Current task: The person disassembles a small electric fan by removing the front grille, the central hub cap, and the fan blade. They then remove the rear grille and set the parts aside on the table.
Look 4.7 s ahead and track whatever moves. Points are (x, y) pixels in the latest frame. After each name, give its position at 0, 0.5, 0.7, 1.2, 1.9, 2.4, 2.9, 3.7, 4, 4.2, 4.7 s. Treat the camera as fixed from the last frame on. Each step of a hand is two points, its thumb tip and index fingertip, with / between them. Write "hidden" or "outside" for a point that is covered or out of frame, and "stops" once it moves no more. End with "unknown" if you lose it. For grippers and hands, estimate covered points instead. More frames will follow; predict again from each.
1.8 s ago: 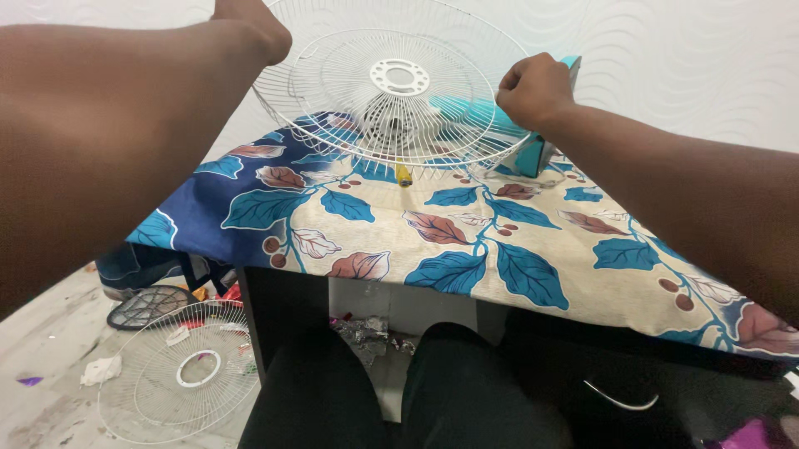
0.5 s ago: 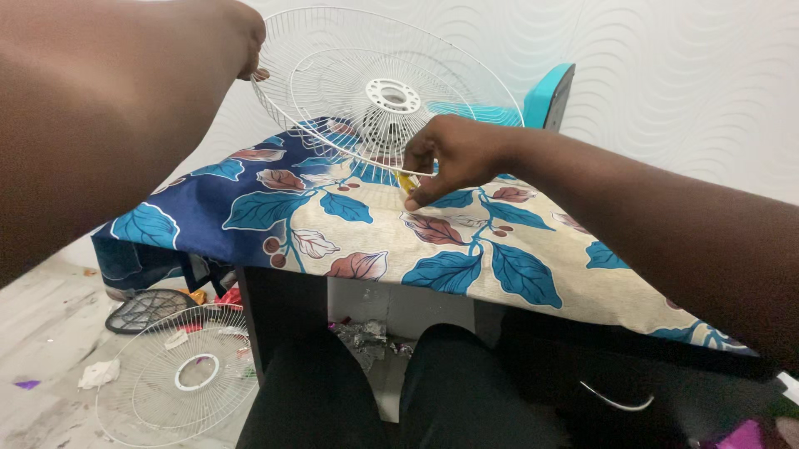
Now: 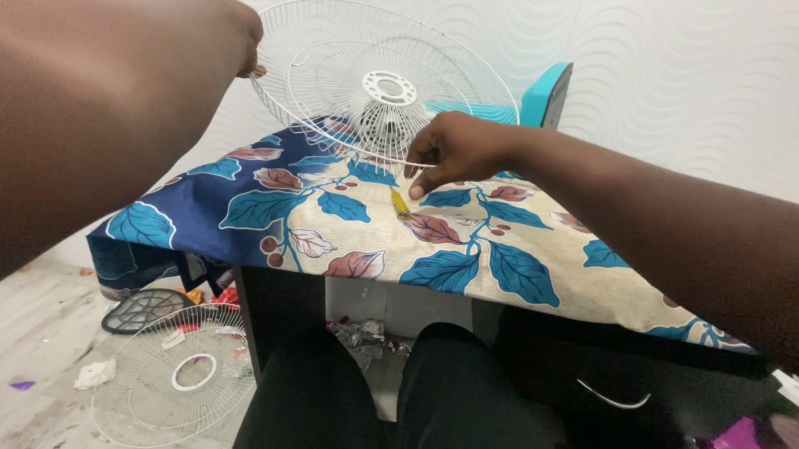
white wire rear fan grille: (386, 86) (382, 95) (372, 98) (381, 86) (455, 78) (512, 81) (611, 92) (739, 152) (736, 171) (734, 177) (728, 184)
left hand: (163, 108)/(161, 110) (155, 104)/(154, 106) (153, 99)/(153, 102) (170, 94)/(172, 97) (241, 99)/(243, 101) (289, 103)/(290, 105) (367, 102)/(368, 104) (481, 121)/(478, 122) (518, 122)/(513, 123) (558, 123)/(551, 124) (591, 138)/(584, 133)
right hand: (412, 191)/(413, 173) (496, 122)/(513, 111) (495, 122)/(509, 125) (523, 93)/(536, 105) (609, 76)/(616, 95) (671, 83)/(679, 106) (788, 103)/(794, 121) outside outside outside outside

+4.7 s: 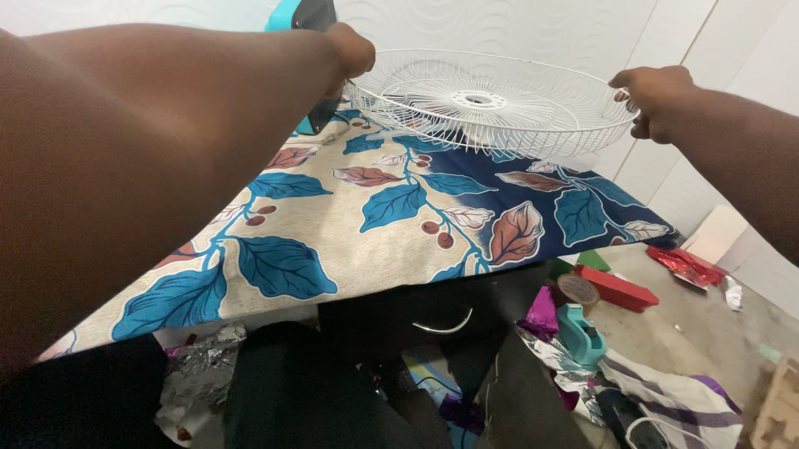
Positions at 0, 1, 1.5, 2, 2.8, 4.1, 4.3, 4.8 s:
white wire rear fan grille: (486, 102) (481, 107) (390, 102) stops
white fan motor housing: outside outside outside outside (10, 118) outside outside outside
teal fan stand with base: (300, 17) (300, 17) (300, 17) (300, 17) (300, 17) (300, 17) (300, 17) (271, 65)
left hand: (361, 74)/(356, 68) (368, 85)/(358, 82) (334, 37)/(345, 21) (149, 23)/(153, 20) (48, 81)/outside (91, 124)/(30, 61) (84, 115)/(22, 62) (23, 77)/(11, 70)
right hand: (617, 81)/(621, 97) (595, 70)/(609, 97) (551, 6)/outside outside (131, 78)/(140, 90) (134, 85)/(141, 91) (129, 77)/(141, 86) (150, 50)/(163, 68)

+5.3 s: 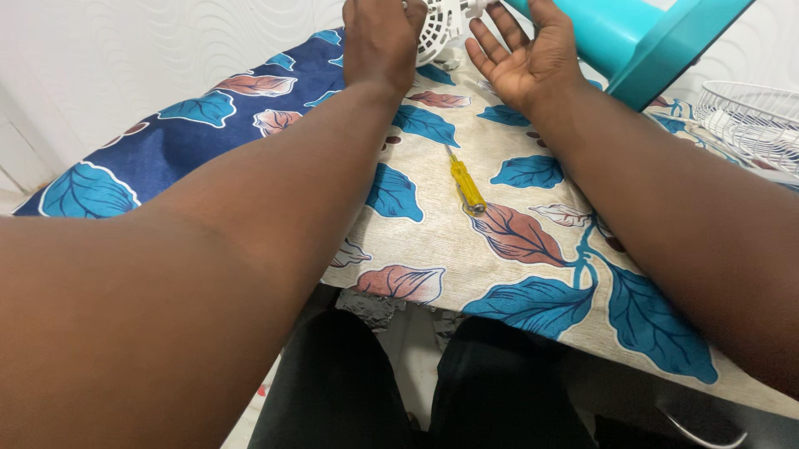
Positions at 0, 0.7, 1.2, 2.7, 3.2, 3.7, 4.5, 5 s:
left hand: (417, 3)/outside (446, 49)/outside (414, 5)/(400, 1) (409, 7)/(399, 8) (410, 8)/(399, 5) (407, 10)/(398, 8) (403, 3)/(391, 5) outside/(390, 1)
right hand: outside/(520, 1) outside/(512, 31) outside/(512, 25) outside/(520, 16) outside/(504, 19) outside/(517, 18) outside/(515, 17) outside/(526, 15)

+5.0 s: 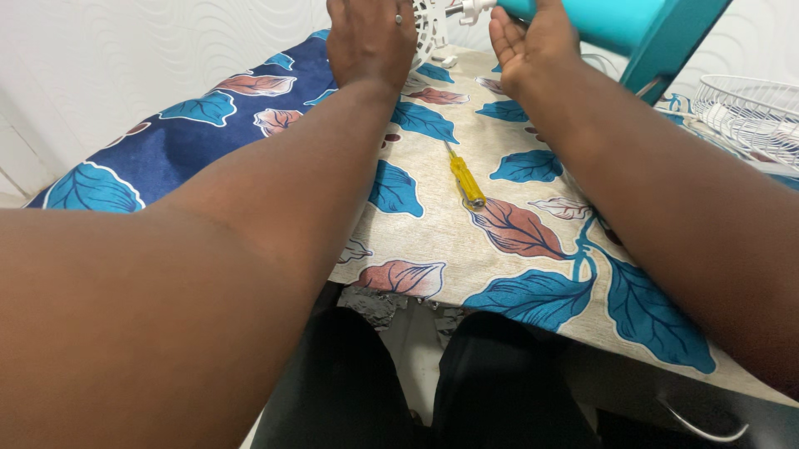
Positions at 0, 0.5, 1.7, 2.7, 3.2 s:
white fan motor housing: (419, 22) (405, 20) (414, 23) (426, 18) (432, 12)
teal fan stand with base: (634, 27) (664, 26) (610, 47) stops
left hand: outside/(389, 1) outside/(363, 2) outside (465, 9)/outside (462, 22)/outside
right hand: outside/(525, 12) outside/(528, 4) (500, 19)/(481, 49) outside/(478, 7) (490, 13)/(482, 10)

